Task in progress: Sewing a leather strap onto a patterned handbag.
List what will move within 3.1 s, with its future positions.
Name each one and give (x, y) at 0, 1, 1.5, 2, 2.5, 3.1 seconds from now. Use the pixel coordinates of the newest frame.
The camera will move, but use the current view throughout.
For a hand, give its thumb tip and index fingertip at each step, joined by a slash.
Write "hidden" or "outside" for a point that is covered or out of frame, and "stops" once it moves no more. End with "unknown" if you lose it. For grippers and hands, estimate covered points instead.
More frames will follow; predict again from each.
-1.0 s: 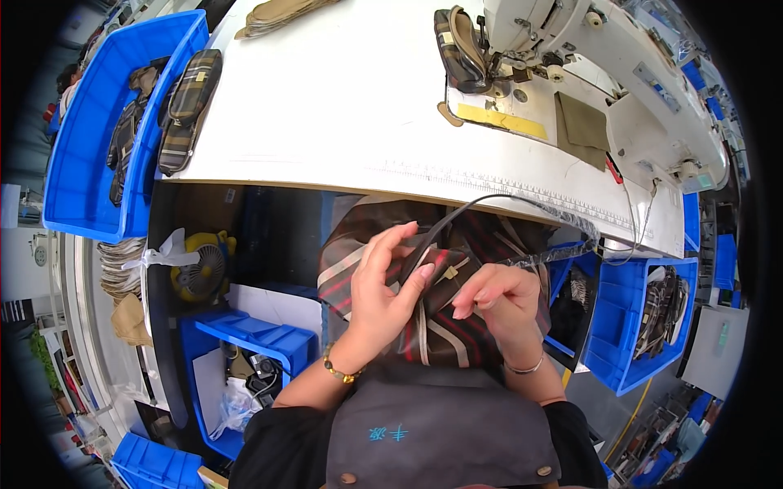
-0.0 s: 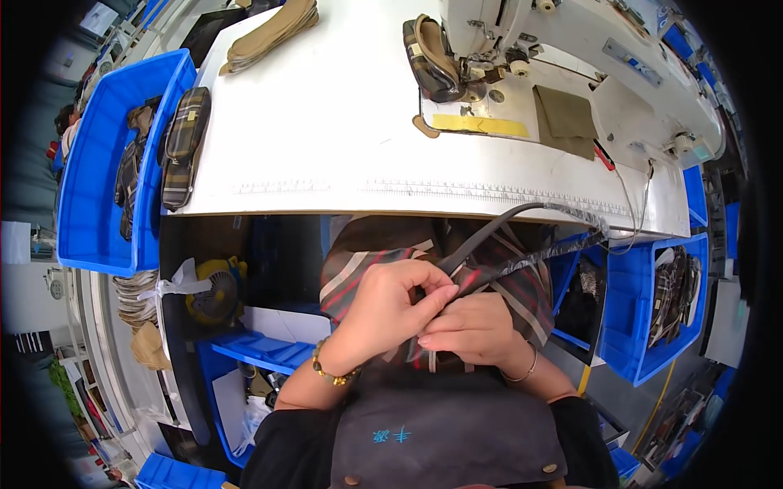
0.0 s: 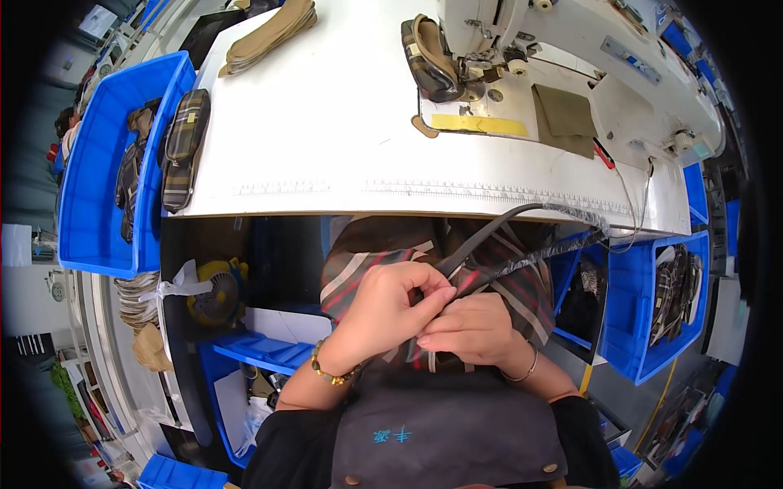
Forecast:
striped brown handbag with leather strap: (438, 284) (449, 293) (457, 317) (453, 335) (465, 348) (459, 330)
left hand: (448, 291)/(442, 291) (446, 242)/(454, 239) (417, 277)/(422, 286) (397, 292)/(392, 279) (455, 292)/(467, 291) (425, 218)/(430, 218)
right hand: (435, 338)/(422, 343) (465, 294)/(459, 295) (474, 333)/(465, 338) (499, 308)/(481, 309) (503, 274)/(491, 267) (470, 196)/(465, 193)

